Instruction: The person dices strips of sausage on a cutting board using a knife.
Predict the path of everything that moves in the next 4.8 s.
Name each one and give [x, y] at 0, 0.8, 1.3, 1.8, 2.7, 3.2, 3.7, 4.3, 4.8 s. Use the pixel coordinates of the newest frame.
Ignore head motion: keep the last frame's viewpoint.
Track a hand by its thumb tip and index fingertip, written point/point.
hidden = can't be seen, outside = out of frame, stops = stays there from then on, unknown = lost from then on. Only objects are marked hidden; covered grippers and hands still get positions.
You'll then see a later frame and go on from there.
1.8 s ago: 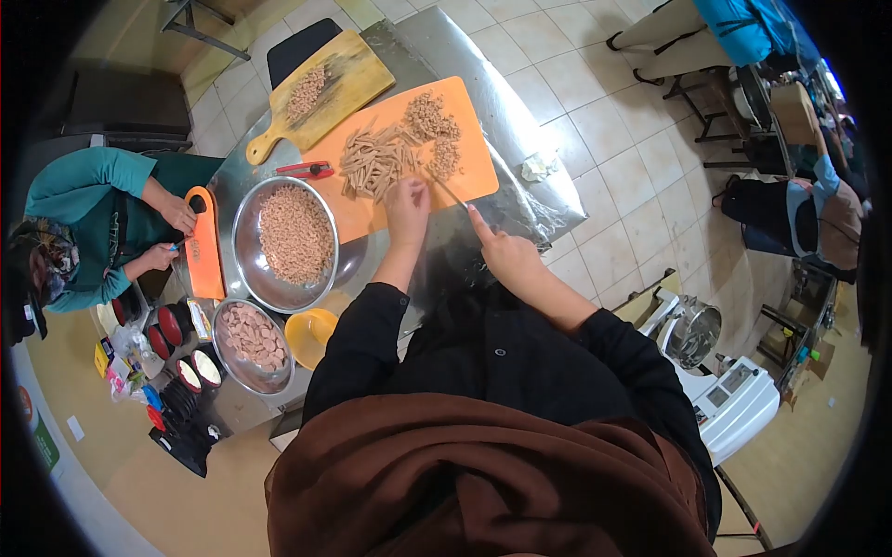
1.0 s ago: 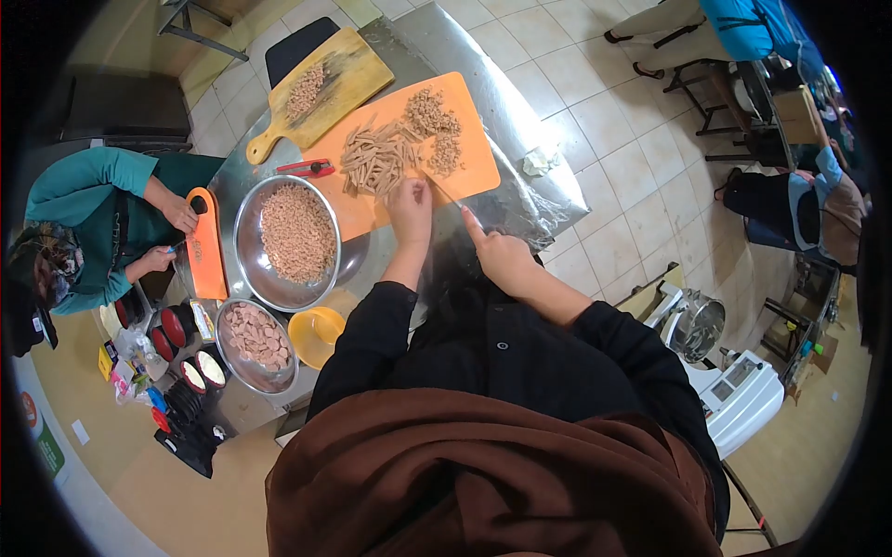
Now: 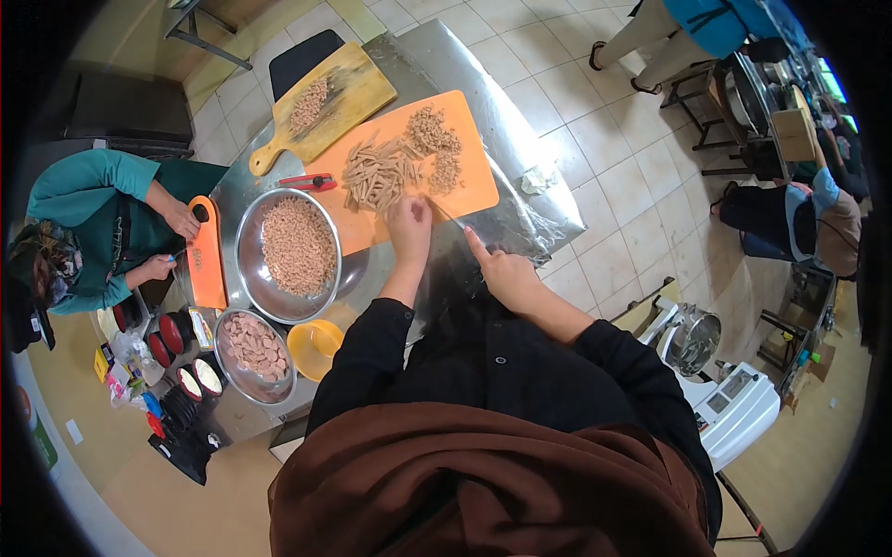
kitchen knife with dark handle: [457, 223] [494, 211] [478, 160] [486, 154] [508, 156] [497, 157] [543, 167] [505, 191] [516, 206]
small heap of diced sausage: [445, 173] [445, 173] [439, 150] stops
left hand: [426, 204]/[419, 206] [416, 185]/[413, 183] [401, 194]/[406, 193] [430, 173]/[415, 175] [434, 147]/[412, 140] [370, 201]/[372, 208] [387, 199]/[354, 184] [366, 188]/[361, 178] [397, 169]/[401, 168]
right hand: [492, 269]/[473, 230] [523, 222]/[519, 209] [510, 161]/[506, 153] [517, 152]/[510, 139] [537, 156]/[538, 142] [527, 159]/[526, 153] [575, 183]/[575, 182] [541, 216]/[542, 214] [544, 236]/[547, 234]

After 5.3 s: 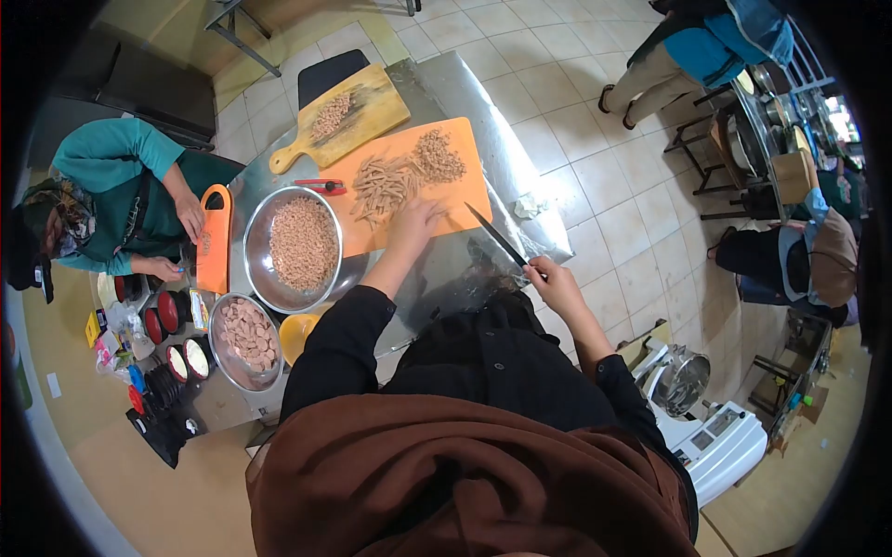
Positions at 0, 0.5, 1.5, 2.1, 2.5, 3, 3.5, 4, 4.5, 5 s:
kitchen knife with dark handle: [503, 242] [489, 232] [479, 238] [483, 239] [475, 241] [477, 240] [478, 234] stops
left hand: [438, 215]/[434, 201] [442, 219]/[436, 201] [435, 218]/[437, 209] [412, 227]/[409, 217] [422, 220]/[419, 215] [439, 229]/[433, 200] [439, 216]/[439, 200] [442, 218]/[433, 200] [443, 221]/[432, 199] [422, 225]/[417, 212]
right hand: [526, 269]/[530, 267] [506, 259]/[508, 251] [495, 269]/[495, 255] [500, 269]/[499, 254] [491, 271]/[491, 256] [493, 271]/[492, 253] [494, 263]/[495, 243] stops

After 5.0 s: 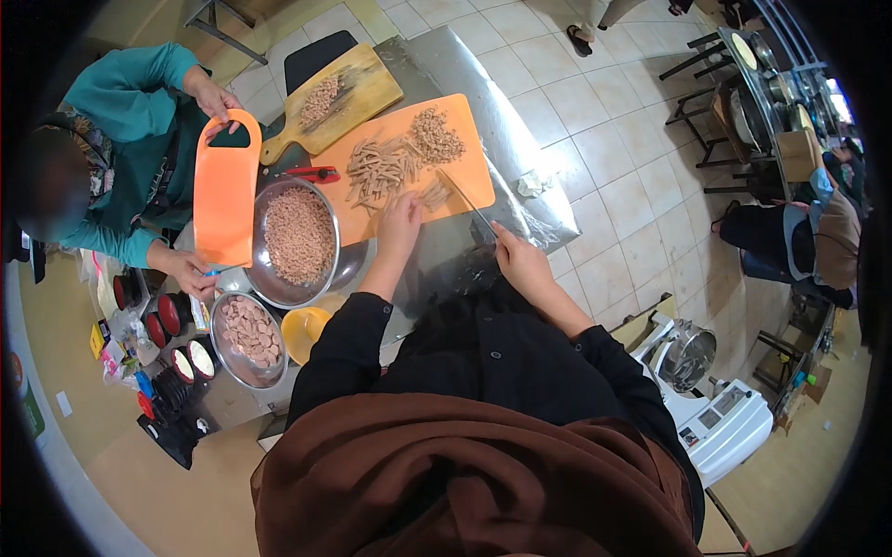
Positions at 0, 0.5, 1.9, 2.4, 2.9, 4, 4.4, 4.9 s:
left hand: [422, 209]/[416, 195] [440, 205]/[427, 181] [438, 197]/[437, 190] [440, 198]/[438, 187] [435, 199]/[434, 193] stops
right hand: [499, 245]/[495, 224] [499, 245]/[494, 223] [490, 249]/[471, 211] [500, 246]/[480, 210] [498, 252]/[479, 214] [492, 238]/[474, 203] [493, 248]/[472, 212] [493, 246]/[472, 211]

